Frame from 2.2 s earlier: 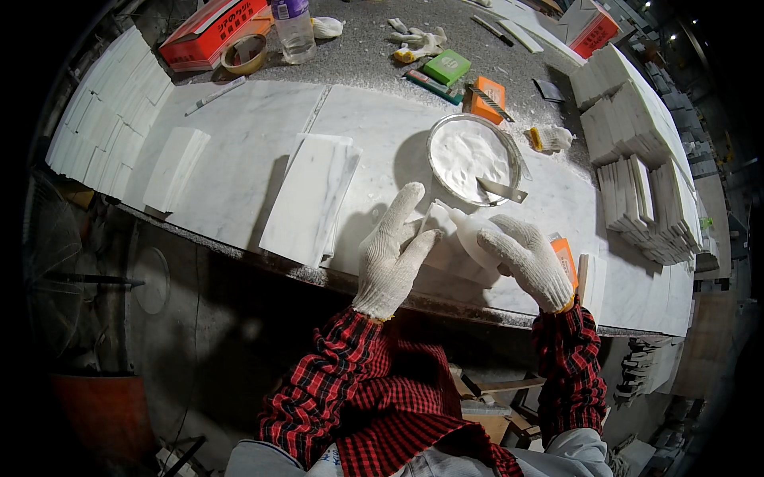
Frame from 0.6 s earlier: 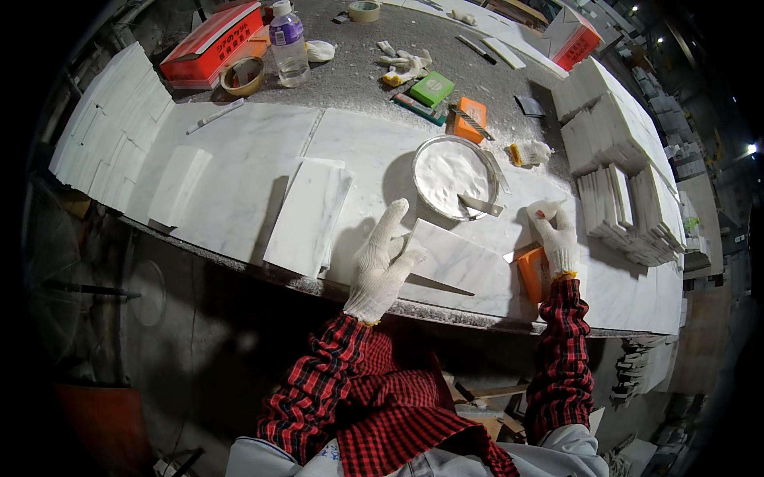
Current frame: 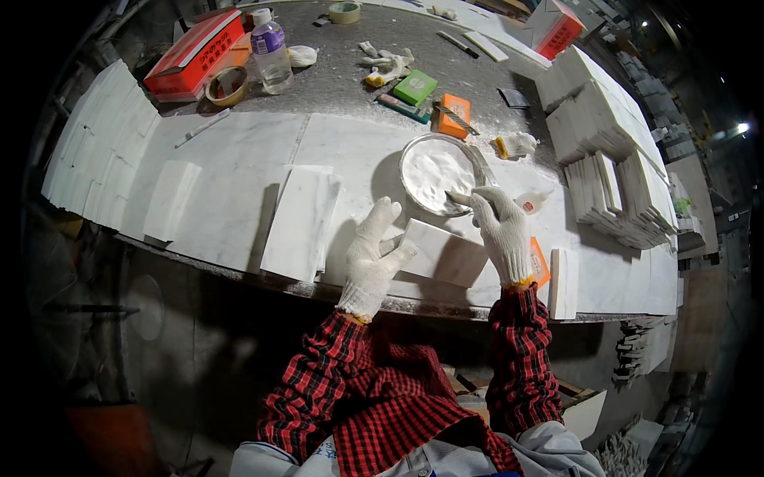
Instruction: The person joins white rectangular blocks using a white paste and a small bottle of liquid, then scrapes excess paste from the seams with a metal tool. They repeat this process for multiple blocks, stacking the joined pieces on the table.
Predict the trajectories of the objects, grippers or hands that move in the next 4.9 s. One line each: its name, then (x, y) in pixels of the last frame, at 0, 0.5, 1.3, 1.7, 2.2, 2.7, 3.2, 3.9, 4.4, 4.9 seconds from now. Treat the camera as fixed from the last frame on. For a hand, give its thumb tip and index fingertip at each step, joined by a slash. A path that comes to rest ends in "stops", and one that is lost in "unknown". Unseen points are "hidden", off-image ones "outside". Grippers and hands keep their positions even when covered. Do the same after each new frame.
white marble tile: (442, 254) (445, 246) (445, 244) (448, 252) (441, 256) (399, 222) (383, 288) (421, 285) stops
metal scraper blade: (463, 199) (464, 197) (470, 197) (478, 195) (463, 200) (449, 191) (482, 259) (464, 266) (446, 267) (448, 278)
left hand: (409, 245)/(384, 200) (417, 232)/(392, 188) (418, 223)/(395, 189) (425, 247)/(402, 206) (425, 238)/(421, 211) (405, 179)/(403, 158) (409, 259)/(414, 234) (434, 263)/(443, 245) (423, 292)/(437, 255) (418, 297)/(437, 262)
right hand: (479, 200)/(479, 194) (484, 195)/(476, 196) (495, 198)/(484, 199) (494, 213)/(494, 206) (477, 215)/(478, 204) (465, 212)/(455, 201) (498, 266)/(495, 261) (486, 267)/(482, 263) (466, 270)/(460, 258) (463, 287)/(458, 275)

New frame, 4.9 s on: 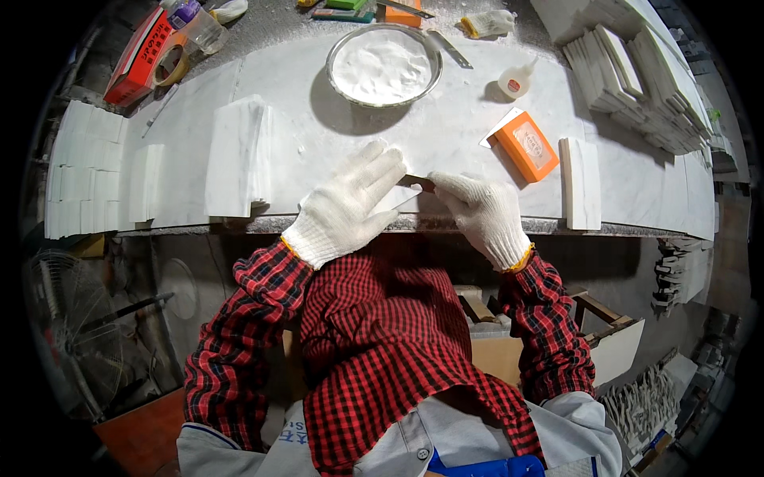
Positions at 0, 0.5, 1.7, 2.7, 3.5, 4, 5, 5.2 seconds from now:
white marble tile: (389, 199) (386, 188) (376, 182) (354, 163) (364, 164) stops
metal scraper blade: (418, 182) (407, 229) (417, 180) (402, 156) (398, 94) (430, 114) (420, 85) (430, 70)
left hand: (388, 211)/(401, 166) (393, 210)/(387, 160) (360, 217)/(361, 163) (349, 182)/(365, 156) stops
right hand: (444, 192)/(436, 179) (424, 247)/(423, 229) (450, 189)/(443, 174) (432, 182)/(410, 166) (429, 93)/(420, 89) (466, 113)/(452, 112) (460, 94)/(448, 87) (467, 76)/(455, 72)

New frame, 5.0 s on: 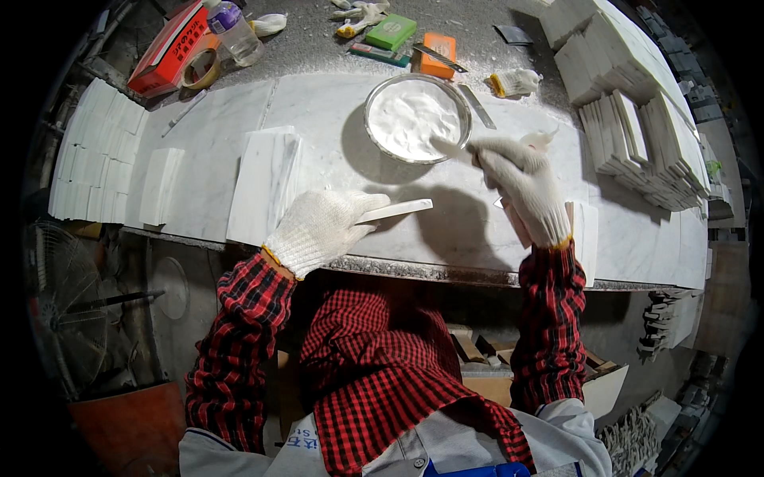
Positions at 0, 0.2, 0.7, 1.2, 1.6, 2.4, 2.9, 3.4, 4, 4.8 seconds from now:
small plastic glue bottle: (537, 142) (537, 142) (537, 142) (537, 142) (537, 142) (526, 148) (528, 210) (491, 236) (478, 228) (476, 226)
metal scraper blade: (452, 149) (464, 136) (460, 195) (468, 192) (443, 141) (452, 147) stops
left hand: (373, 224)/(390, 197) (368, 225)/(388, 199) (368, 226)/(386, 201) (370, 225)/(387, 201) (370, 223)/(388, 198) (375, 222)/(383, 201) (374, 223)/(397, 198) (375, 220)/(392, 191) (369, 218)/(399, 189) (375, 217)/(407, 188)
right hand: (485, 159)/(474, 149) (494, 143)/(483, 135) (490, 183)/(477, 178) (496, 181)/(485, 176) (464, 135)/(459, 128) (518, 151)/(522, 145) (526, 220)/(523, 209) (498, 227)/(488, 230) (485, 216)/(480, 227) (484, 216)/(481, 224)

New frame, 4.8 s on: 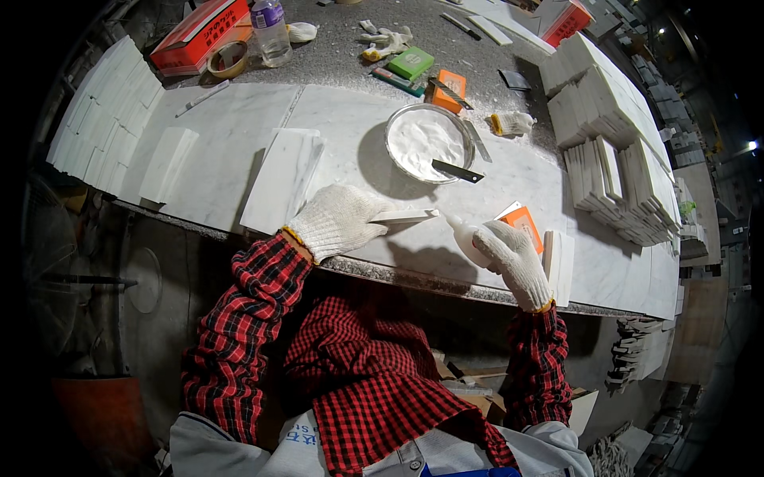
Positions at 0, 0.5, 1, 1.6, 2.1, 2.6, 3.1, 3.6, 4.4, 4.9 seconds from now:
white marble tile: (395, 218) (395, 219) (396, 219) (396, 219) (396, 217) (385, 216) (392, 194) (401, 176) (389, 181) (423, 237)
small plastic glue bottle: (470, 242) (471, 242) (473, 241) (474, 241) (487, 244) (535, 180) stops
metal scraper blade: (457, 172) (457, 172) (457, 172) (457, 172) (457, 172) (457, 172) (457, 172) (468, 165) (482, 156) (478, 232)
left hand: (381, 226)/(414, 204) (378, 227)/(409, 205) (380, 227)/(406, 204) (380, 228)/(408, 204) (383, 228)/(417, 202) (371, 227)/(367, 217) (377, 208)/(368, 197) (390, 186)/(374, 175) (397, 170)/(392, 171) (402, 232)/(404, 220)
right hand: (480, 232)/(474, 242) (479, 233)/(472, 239) (481, 232)/(473, 239) (481, 232)/(475, 238) (496, 239)/(483, 236) (530, 183)/(534, 173) (512, 198)/(528, 183) (486, 171)/(476, 165) (490, 173)/(492, 162) (492, 239)/(492, 230)

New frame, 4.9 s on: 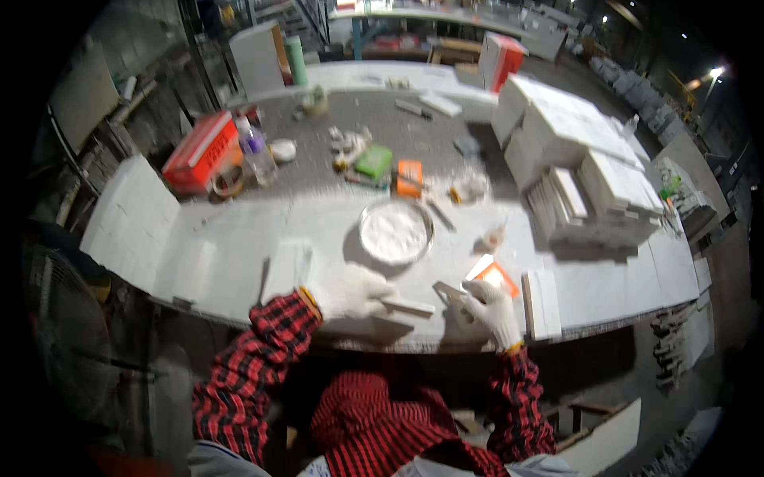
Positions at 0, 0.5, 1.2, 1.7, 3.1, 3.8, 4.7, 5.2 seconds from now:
white marble tile: (401, 306) (391, 317) (389, 316) (389, 316) (386, 312) (384, 310) (394, 332) (395, 333)
metal scraper blade: (450, 292) (432, 310) (402, 326) (415, 327) (422, 298) (429, 296) (447, 358) (419, 379)
left hand: (382, 305)/(383, 296) (367, 307)/(386, 306) (364, 307)/(385, 307) (364, 304)/(384, 304) (380, 314)/(392, 304) (383, 315)/(386, 302) (386, 350)/(391, 320) (388, 349)/(393, 319)
right hand: (467, 295)/(467, 288) (455, 307)/(452, 311) (413, 315)/(419, 312) (429, 315)/(435, 314) (427, 316)/(416, 305) (435, 317)/(422, 301) (436, 370)/(450, 362) (432, 381)/(433, 382)

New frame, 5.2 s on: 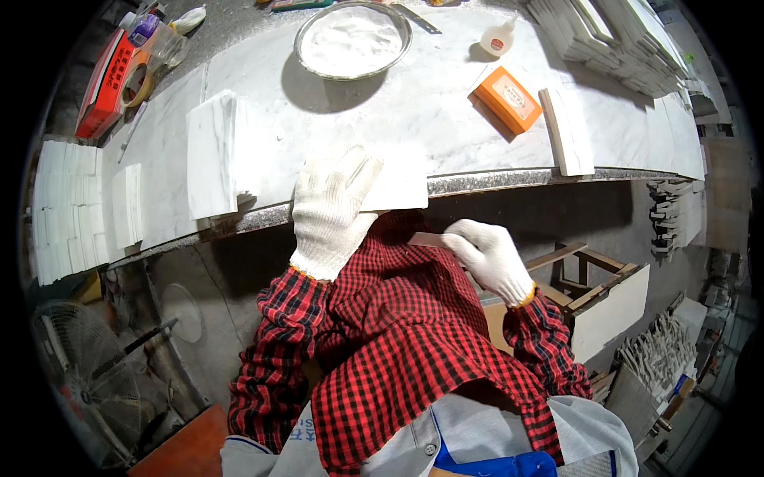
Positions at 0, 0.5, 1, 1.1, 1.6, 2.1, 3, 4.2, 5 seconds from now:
white marble tile: (384, 180) (376, 141) (371, 139) (375, 144) (385, 152) (385, 154) (390, 153) (376, 157) (383, 167)
metal scraper blade: (429, 240) (480, 195) (494, 184) (479, 165) (443, 169) (428, 150) (389, 54) stops
orange sanding hand pad: (507, 100) (507, 100) (507, 100) (507, 100) (507, 100) (507, 100) (507, 100) (415, 139) (518, 171)
left hand: (379, 203)/(377, 161) (382, 157)/(361, 143) (367, 151)/(350, 131) (359, 151)/(353, 133) (359, 154)/(357, 144) (359, 156)/(357, 145) (355, 160)/(366, 146) (361, 161)/(365, 152) (350, 160)/(365, 150)
right hand: (446, 240)/(447, 239) (472, 210)/(476, 213) (488, 207)/(495, 204) (489, 166)/(489, 167) (471, 154)/(486, 155) (442, 141)/(460, 142) (428, 64)/(400, 39) (429, 174)/(400, 131) (510, 193)/(519, 142)

